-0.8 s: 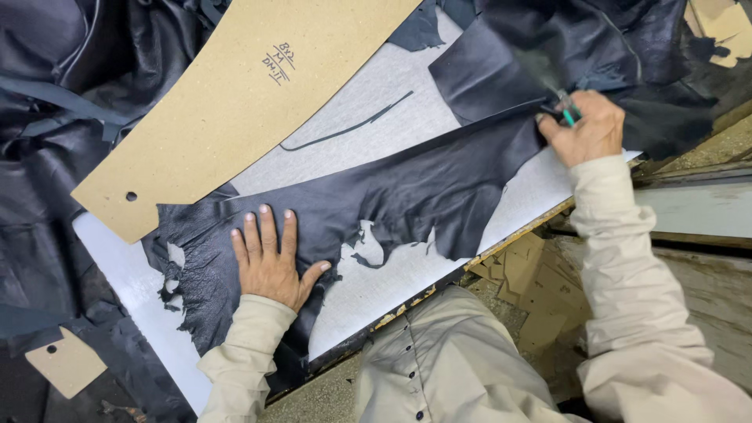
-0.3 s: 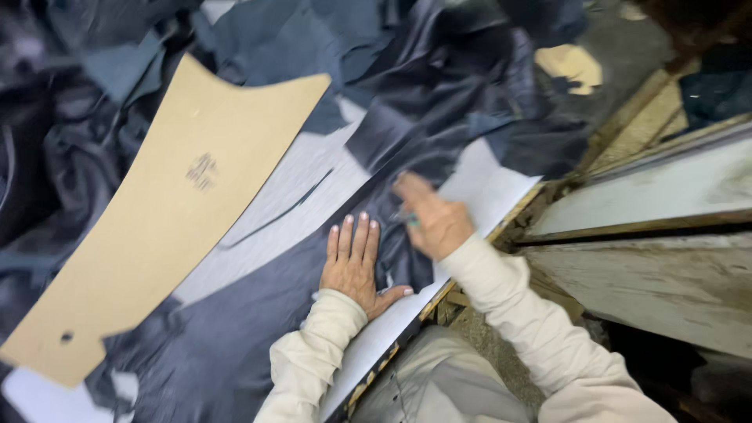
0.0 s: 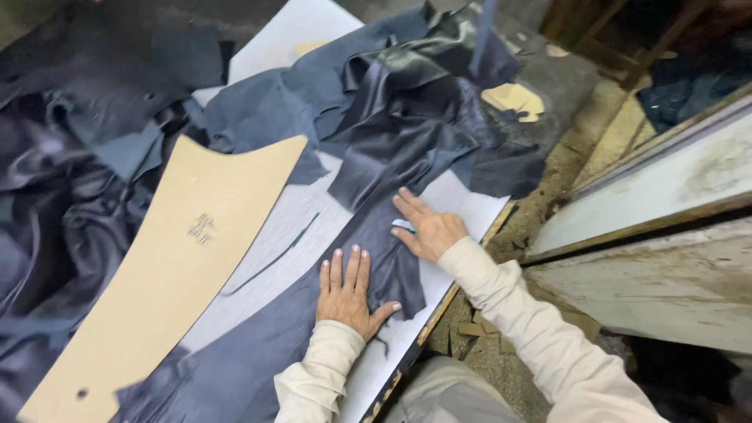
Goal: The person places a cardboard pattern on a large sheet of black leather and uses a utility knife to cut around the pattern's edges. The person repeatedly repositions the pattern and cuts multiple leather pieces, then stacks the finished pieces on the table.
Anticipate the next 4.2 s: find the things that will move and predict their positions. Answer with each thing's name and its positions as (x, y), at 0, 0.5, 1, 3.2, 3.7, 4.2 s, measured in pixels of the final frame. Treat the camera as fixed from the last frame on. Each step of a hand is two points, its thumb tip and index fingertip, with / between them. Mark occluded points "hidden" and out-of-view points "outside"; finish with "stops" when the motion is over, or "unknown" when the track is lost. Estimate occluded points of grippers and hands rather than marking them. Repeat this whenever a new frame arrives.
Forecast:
large curved cardboard pattern: (176, 264) (176, 264) (176, 264) (122, 266) (207, 291) (157, 325)
green-handled utility knife: (405, 227) (425, 223) (417, 239) (331, 52) (338, 61) hidden
long ragged black leather piece: (329, 282) (324, 303) (316, 301) (313, 47) (306, 44) hidden
crumpled blue-grey leather piece: hidden hidden hidden (73, 38) (73, 38) outside
left hand: (398, 308)/(359, 253) outside outside (84, 328)/(77, 324) (165, 334)/(164, 329) (145, 370)/(141, 365)
right hand: (394, 230)/(396, 195) (414, 227)/(417, 202) (400, 245)/(411, 237) (316, 53)/(292, 39) (329, 68)/(312, 59) (198, 58)/(184, 45)

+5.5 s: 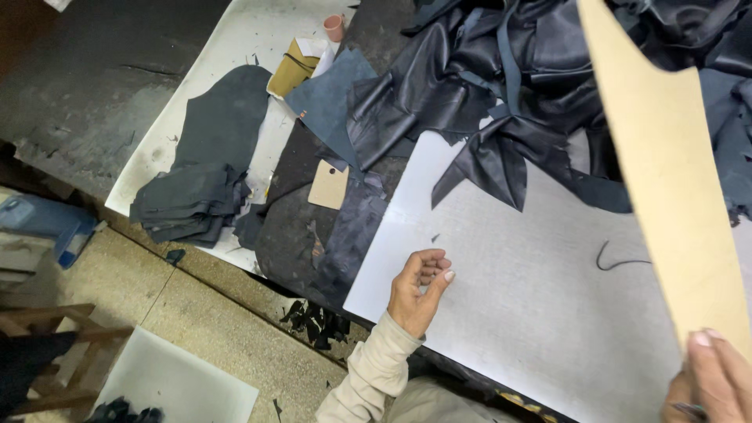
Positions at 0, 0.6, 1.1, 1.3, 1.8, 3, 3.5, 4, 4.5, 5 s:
large curved cardboard pattern: (676, 188) (607, 279) (591, 266) (585, 264) (585, 264) (579, 267) (655, 359) outside outside outside
green-handled utility knife: (693, 411) (589, 394) (593, 388) (620, 366) (530, 325) (640, 393) outside outside (736, 184) outside
crumpled blue-grey leather piece: (729, 141) (729, 141) (729, 141) (729, 141) (729, 141) (729, 141) (729, 141) (729, 141) (683, 150) outside
black leather panel with blue-grey back: (353, 112) (352, 101) (344, 73) (397, 36) (414, 181) outside (398, 10) stops
left hand: (449, 275)/(442, 254) (390, 130)/(342, 106) (372, 77)/(348, 75) (376, 61)/(350, 44) (359, 74)/(360, 47) outside (490, 107)/(494, 5) (490, 110)/(534, 25) (556, 65)/(613, 28) (602, 59)/(646, 30)
right hand: (669, 361)/(683, 337) (570, 373)/(596, 355) (576, 360)/(611, 344) (585, 331)/(639, 298) (497, 320)/(522, 281) (585, 374)/(679, 378) outside outside (726, 180)/(739, 173) outside

